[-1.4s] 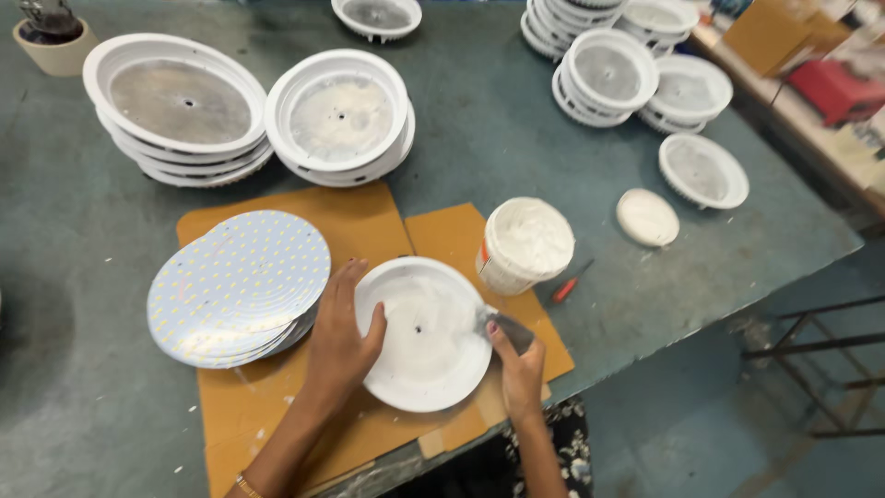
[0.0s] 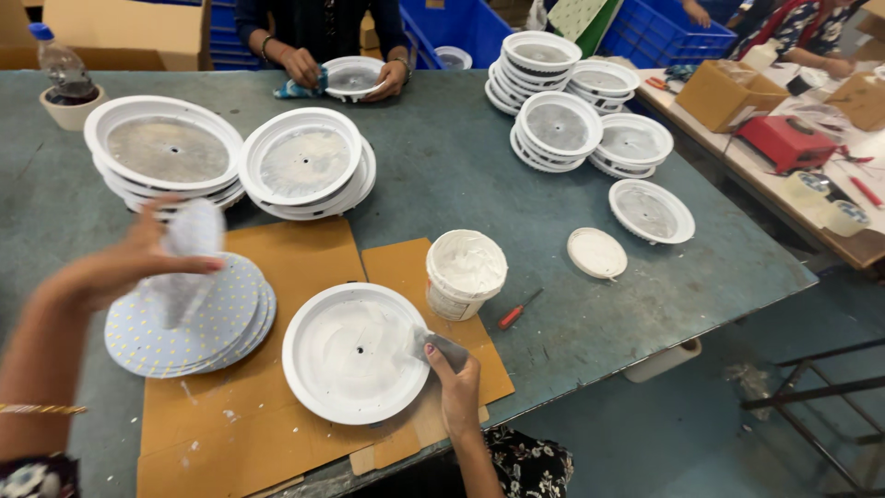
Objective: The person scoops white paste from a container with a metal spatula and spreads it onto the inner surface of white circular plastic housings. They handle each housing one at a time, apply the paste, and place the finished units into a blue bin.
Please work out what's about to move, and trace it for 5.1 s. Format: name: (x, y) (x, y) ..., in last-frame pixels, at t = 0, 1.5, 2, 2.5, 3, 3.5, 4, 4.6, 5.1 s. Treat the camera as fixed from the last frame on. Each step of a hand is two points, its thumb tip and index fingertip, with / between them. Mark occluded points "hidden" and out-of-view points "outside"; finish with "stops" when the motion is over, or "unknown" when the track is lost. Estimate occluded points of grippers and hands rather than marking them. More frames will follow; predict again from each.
metal spatula: (437, 347) (483, 243) (418, 238) (335, 302) (371, 273) (365, 281) (325, 347) (353, 329) (357, 339)
round LED board with metal back: (191, 260) (302, 296) (313, 307) (317, 308) (336, 313) (325, 312) (324, 313) (299, 311) (295, 300)
left hand: (212, 268)/(175, 195) (244, 276)/(321, 262) (269, 285)/(337, 274) (291, 300)/(333, 291) (316, 312)/(357, 303) (305, 313)/(340, 286) (307, 312)/(350, 313) (265, 301)/(318, 288) (281, 318)/(314, 274)
right hand: (430, 349)/(425, 339) (479, 245)/(472, 243) (430, 243)/(417, 232) (345, 344)/(335, 301) (371, 281)/(366, 262) (362, 288)/(362, 274) (320, 350)/(314, 326) (370, 342)/(346, 321) (345, 339)/(348, 337)

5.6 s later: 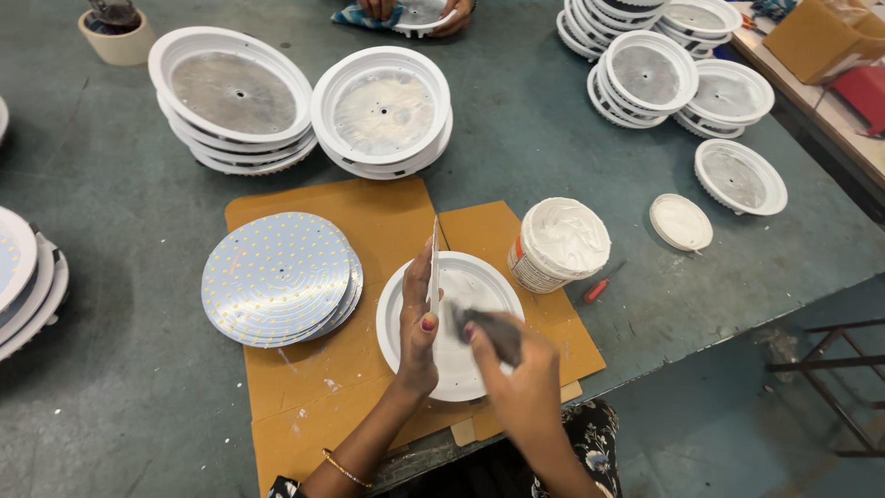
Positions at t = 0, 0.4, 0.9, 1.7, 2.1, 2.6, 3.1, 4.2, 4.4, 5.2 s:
metal spatula: (484, 331) (468, 324) (482, 273) (447, 356) (472, 292) (442, 276) (464, 274) (494, 269) (485, 307) (567, 321)
round LED board with metal back: (436, 286) (433, 292) (431, 288) (427, 299) (427, 288) (426, 291) (429, 293) (457, 308) (455, 309) (481, 342)
left hand: (427, 317)/(429, 245) (421, 311)/(426, 255) (389, 287)/(430, 267) (369, 268)/(432, 255) (375, 272)/(424, 255) (377, 279)/(419, 263) (377, 276)/(430, 262) (395, 275)/(453, 265) (389, 272)/(451, 261) (467, 349)/(451, 305)
right hand: (474, 336)/(473, 328) (458, 323)/(458, 324) (469, 277)/(469, 259) (475, 374)/(439, 349) (476, 302)/(467, 280) (459, 289)/(440, 266) (479, 285)/(465, 265) (498, 281)/(483, 257) (501, 318)/(482, 294) (565, 324)/(564, 308)

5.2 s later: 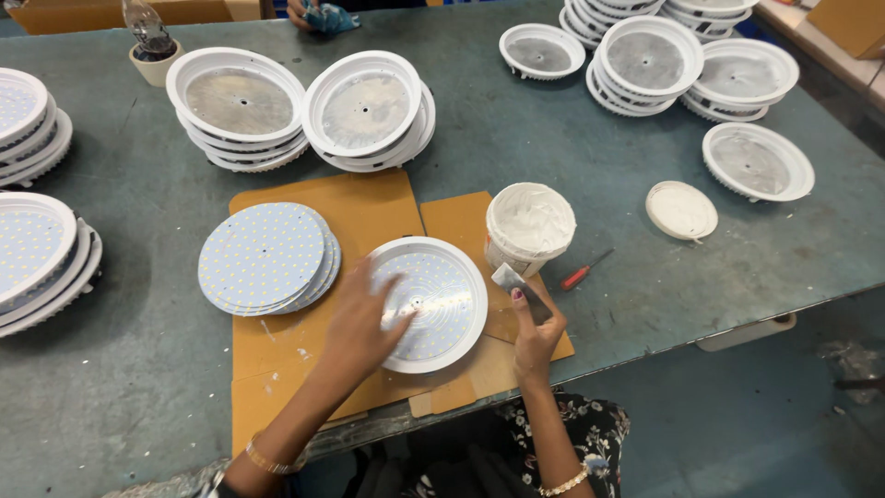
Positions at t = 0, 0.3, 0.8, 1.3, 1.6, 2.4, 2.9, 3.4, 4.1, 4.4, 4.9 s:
metal spatula: (519, 290) (521, 288) (523, 288) (519, 286) (519, 290) (514, 287) (513, 287) (511, 291) (506, 292) (525, 284) (586, 290)
round LED board with metal back: (418, 303) (418, 307) (228, 405) outside outside outside outside hidden hidden hidden hidden
white round plastic housing: (418, 304) (418, 306) (225, 404) outside outside outside outside hidden hidden hidden hidden
white round plastic housing: (362, 104) (362, 104) (362, 104) (362, 104) (362, 104) (362, 104) (362, 104) (362, 104) (375, 123) (409, 300) (413, 324)
stack of white housings with LED boards: (36, 260) (36, 260) (36, 260) (36, 260) (36, 260) outside outside outside hidden hidden hidden
left hand: (414, 314)/(399, 274) (374, 319)/(356, 298) (152, 434)/(159, 413) outside outside (128, 307)/(84, 268) (48, 279)/(40, 255) (311, 148)/(291, 134) (363, 167)/(357, 146) (436, 355)/(443, 333) (392, 289)/(366, 268)
right hand: (515, 294)/(517, 279) (519, 291)/(517, 281) (524, 291)/(524, 281) (515, 290)/(515, 278) (514, 295)/(515, 284) (511, 290)/(512, 281) (509, 289)/(511, 282) (507, 295)/(509, 285) (502, 293)/(499, 284) (526, 290)/(518, 281) (587, 295)/(584, 274)

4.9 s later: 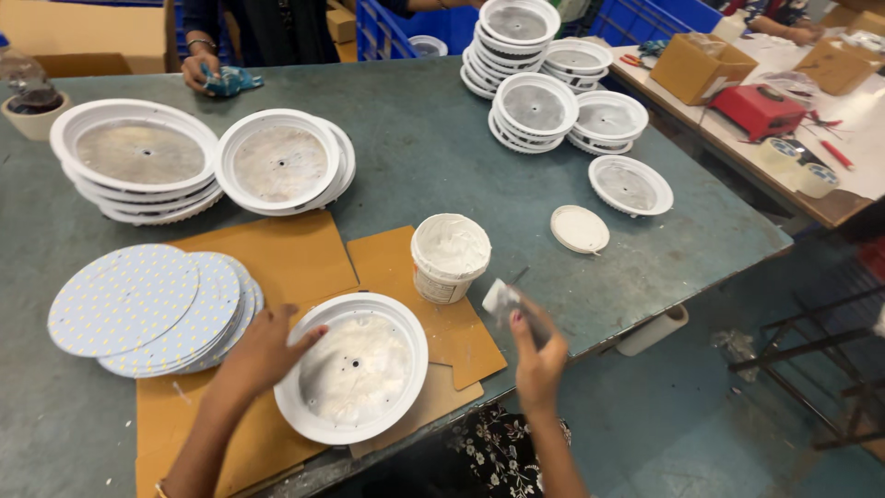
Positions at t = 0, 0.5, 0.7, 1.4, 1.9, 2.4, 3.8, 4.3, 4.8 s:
metal spatula: (512, 308) (455, 244) (452, 245) (452, 236) (453, 226) (463, 224) (469, 224) (434, 240) (365, 337)
white round plastic housing: (351, 367) (366, 364) stops
left hand: (324, 331)/(295, 313) (321, 308)/(307, 322) (318, 307)/(307, 328) (319, 312)/(303, 332) (324, 311)/(309, 335) (325, 311)/(307, 333) (323, 313)/(301, 339) (321, 309)/(313, 336) (326, 308)/(310, 339)
right hand: (513, 313)/(509, 293) (460, 254)/(453, 249) (459, 259)/(449, 254) (454, 252)/(444, 228) (448, 237)/(457, 219) (458, 231)/(464, 214) (472, 222)/(460, 216) (439, 239)/(427, 231) (396, 370)/(365, 338)

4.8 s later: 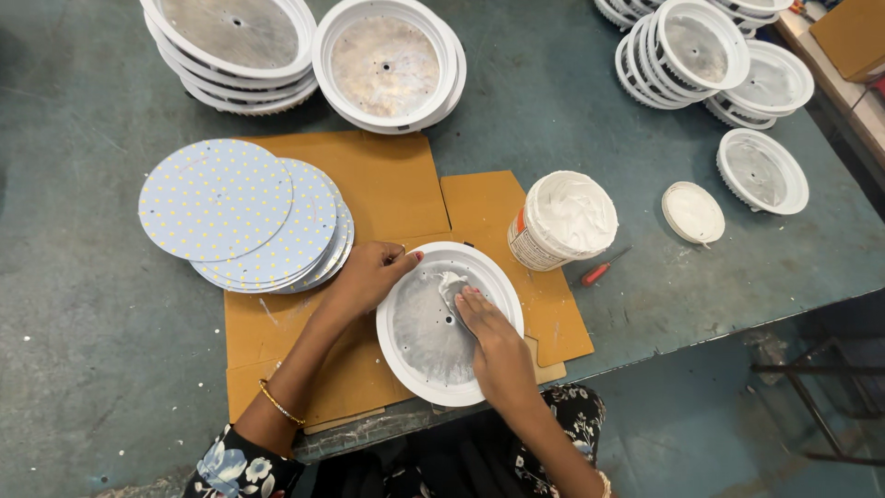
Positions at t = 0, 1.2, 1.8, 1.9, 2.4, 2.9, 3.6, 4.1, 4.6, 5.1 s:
metal spatula: (458, 296) (465, 274) (426, 367) (435, 375) (482, 312) (448, 369) (568, 202) (588, 197) (624, 199) (536, 279)
right hand: (484, 338)/(459, 298) (458, 275)/(468, 286) (452, 374)/(412, 355) (466, 382)/(427, 369) (513, 330)/(493, 306) (440, 383)/(449, 359) (579, 208)/(566, 199) (595, 205)/(583, 190) (625, 202)/(614, 191) (540, 282)/(528, 263)

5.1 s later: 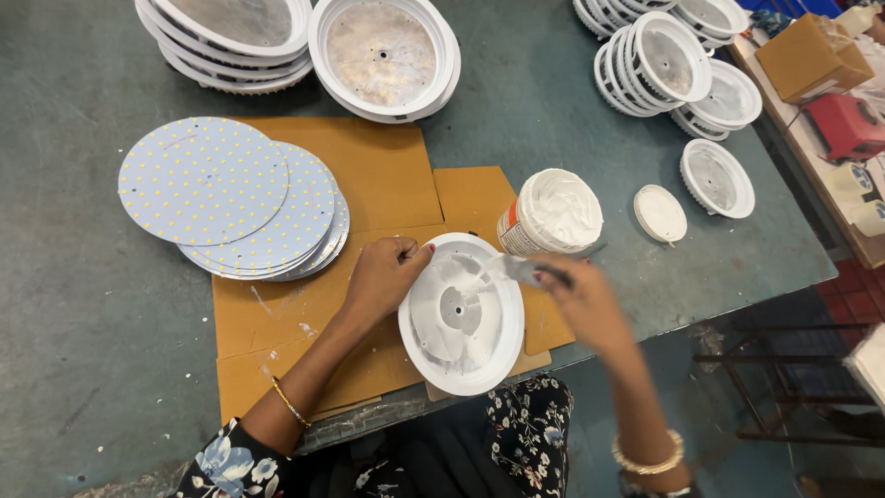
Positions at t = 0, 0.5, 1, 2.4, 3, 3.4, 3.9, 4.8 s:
metal spatula: (534, 273) (471, 321) (483, 300) (426, 326) (456, 300) (486, 322) (483, 373) (440, 340)
right hand: (538, 275)/(527, 257) (494, 336)/(476, 307) (502, 315)/(481, 295) (449, 344)/(421, 318) (479, 315)/(453, 298) (498, 334)/(479, 317) (497, 374)/(479, 350) (467, 362)/(439, 338)

